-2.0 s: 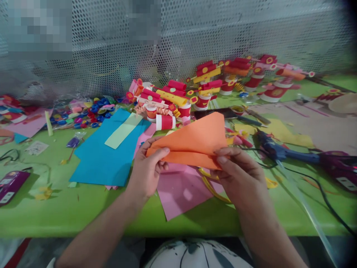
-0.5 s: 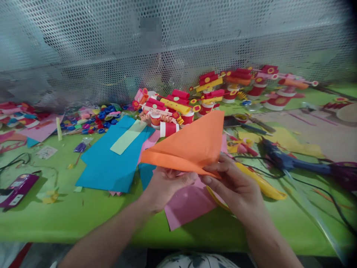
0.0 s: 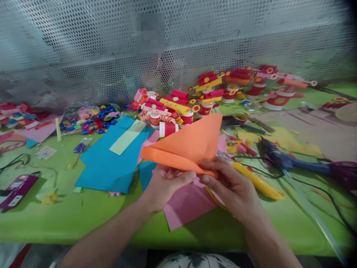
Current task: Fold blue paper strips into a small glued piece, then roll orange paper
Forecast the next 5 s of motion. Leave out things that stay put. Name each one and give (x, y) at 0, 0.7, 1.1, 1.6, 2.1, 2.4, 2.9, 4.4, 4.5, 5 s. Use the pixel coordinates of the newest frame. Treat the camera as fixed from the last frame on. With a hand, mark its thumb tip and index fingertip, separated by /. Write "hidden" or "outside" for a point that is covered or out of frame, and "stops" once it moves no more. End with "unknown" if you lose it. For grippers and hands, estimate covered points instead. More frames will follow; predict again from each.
orange paper sheet: (189, 149) (192, 153) (186, 151) (185, 152) (186, 150) (190, 153) (192, 155) (195, 152) (196, 155) (196, 147)
left hand: (196, 173)/(193, 163) (194, 169)/(189, 154) (183, 159)/(175, 144) (181, 156)/(176, 147) (181, 157)/(176, 147) (182, 157)/(179, 153) (180, 155)/(180, 158) (188, 163)/(184, 157) (176, 154)/(171, 147) (173, 152)/(169, 151)
right hand: (200, 175)/(199, 165) (202, 171)/(204, 180) (203, 169)/(202, 171) (201, 171)/(202, 163) (199, 178)/(201, 162) (197, 174)/(198, 170) (196, 176)/(196, 166) (201, 171)/(201, 163) (202, 171)/(203, 163) (211, 165)/(219, 148)

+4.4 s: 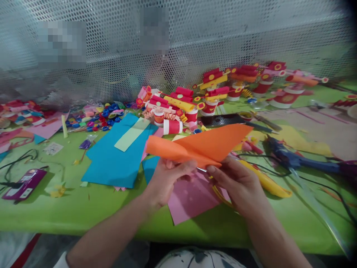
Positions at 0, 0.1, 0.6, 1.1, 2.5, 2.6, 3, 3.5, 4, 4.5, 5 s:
orange paper sheet: (201, 148) (202, 151) (202, 143) (203, 143) (213, 133) (209, 134) (210, 140) (209, 145) (231, 151) (228, 153) (219, 160)
left hand: (194, 159)/(190, 153) (182, 150)/(176, 144) (178, 148)/(175, 147) (178, 149)/(173, 151) (188, 158)/(188, 154) (188, 159)/(187, 154) (186, 154)/(183, 157) (181, 153)/(178, 164) (181, 152)/(164, 155) (184, 158)/(174, 140) (189, 181)/(200, 170)
right hand: (206, 168)/(206, 160) (207, 167)/(208, 160) (216, 162)/(225, 145) (229, 162)/(226, 152) (237, 158)/(242, 155) (236, 159)/(241, 155) (230, 158)/(233, 158) (221, 163)/(237, 142) (223, 165)/(234, 157) (225, 165)/(232, 161) (222, 168)/(225, 164)

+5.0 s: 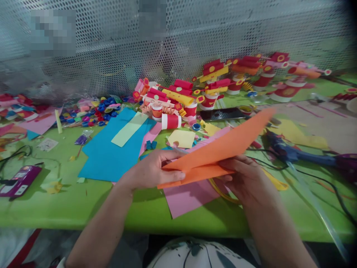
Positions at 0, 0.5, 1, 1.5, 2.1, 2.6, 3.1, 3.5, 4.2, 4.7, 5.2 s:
orange paper sheet: (219, 154) (221, 148) (220, 144) (217, 142) (210, 142) (198, 153) (198, 147) (198, 148) (194, 145) (189, 140) (200, 143)
left hand: (188, 176)/(199, 164) (186, 164)/(191, 159) (171, 147)/(177, 141) (180, 146)/(179, 139) (180, 145)/(174, 136) (214, 170)/(211, 168) (201, 158)/(197, 158) (201, 159)/(197, 156) (193, 151)/(191, 153) (175, 141)/(179, 145) (180, 146)/(184, 150)
right hand: (221, 162)/(224, 158) (225, 157)/(228, 150) (234, 150)/(232, 150) (228, 151)/(230, 152) (225, 152)/(222, 153) (212, 158)/(207, 159) (209, 166)/(208, 152) (210, 161)/(210, 157) (213, 157)/(210, 156) (217, 157)/(211, 154) (221, 163)/(217, 158)

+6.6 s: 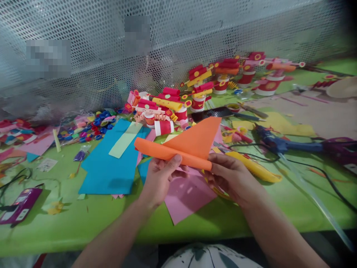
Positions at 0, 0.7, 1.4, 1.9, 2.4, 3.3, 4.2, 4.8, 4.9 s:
orange paper sheet: (185, 148) (182, 146) (186, 146) (187, 150) (187, 152) (194, 150) (189, 156) stops
left hand: (180, 155)/(181, 155) (170, 148)/(173, 151) (176, 151)/(176, 150) (194, 171)/(185, 157) (185, 161)/(182, 161) (136, 140)/(148, 143) (146, 170)/(151, 166) (155, 168)/(157, 164) (154, 165)/(155, 162)

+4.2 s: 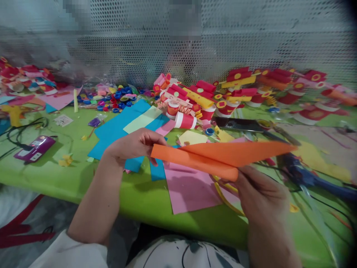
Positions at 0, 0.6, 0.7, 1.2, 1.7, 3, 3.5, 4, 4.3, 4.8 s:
orange paper sheet: (215, 156) (210, 157) (212, 156) (216, 153) (216, 155) (199, 134) (201, 130) (235, 145) (244, 142) (236, 143)
left hand: (169, 156)/(172, 153) (175, 157)/(177, 154) (175, 153)/(176, 151) (175, 149)/(171, 148) (181, 149)/(180, 143) (226, 164)/(219, 143) (206, 147)/(203, 143) (203, 144)/(200, 145) (222, 169)/(214, 159) (222, 167)/(229, 162)
right hand: (229, 171)/(232, 164) (231, 169)/(232, 165) (230, 169)/(233, 165) (237, 167)/(239, 164) (239, 167)/(240, 166) (220, 164)/(221, 155) (219, 161)/(230, 145) (249, 149)/(246, 152) (255, 148)/(249, 149) (244, 153)/(240, 152)

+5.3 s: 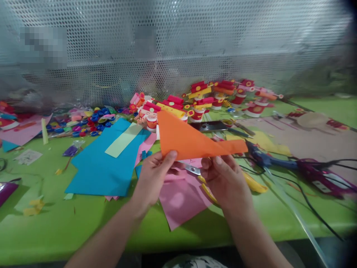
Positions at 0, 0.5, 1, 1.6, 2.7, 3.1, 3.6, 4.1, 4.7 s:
orange paper sheet: (187, 141) (184, 140) (184, 142) (179, 145) (186, 146) (188, 147) (196, 142) (196, 143) (191, 148)
left hand: (177, 152)/(182, 153) (173, 148)/(175, 149) (172, 147)/(173, 151) (167, 144)/(166, 148) (175, 150)/(175, 159) (184, 157)/(182, 162) (191, 165)/(190, 159) (184, 159)/(185, 164) (184, 160)/(179, 168)
right hand: (214, 157)/(214, 155) (220, 156)/(227, 150) (226, 156)/(218, 152) (212, 168)/(209, 166) (214, 163)/(213, 157) (214, 159)/(213, 156) (215, 157)/(218, 155) stops

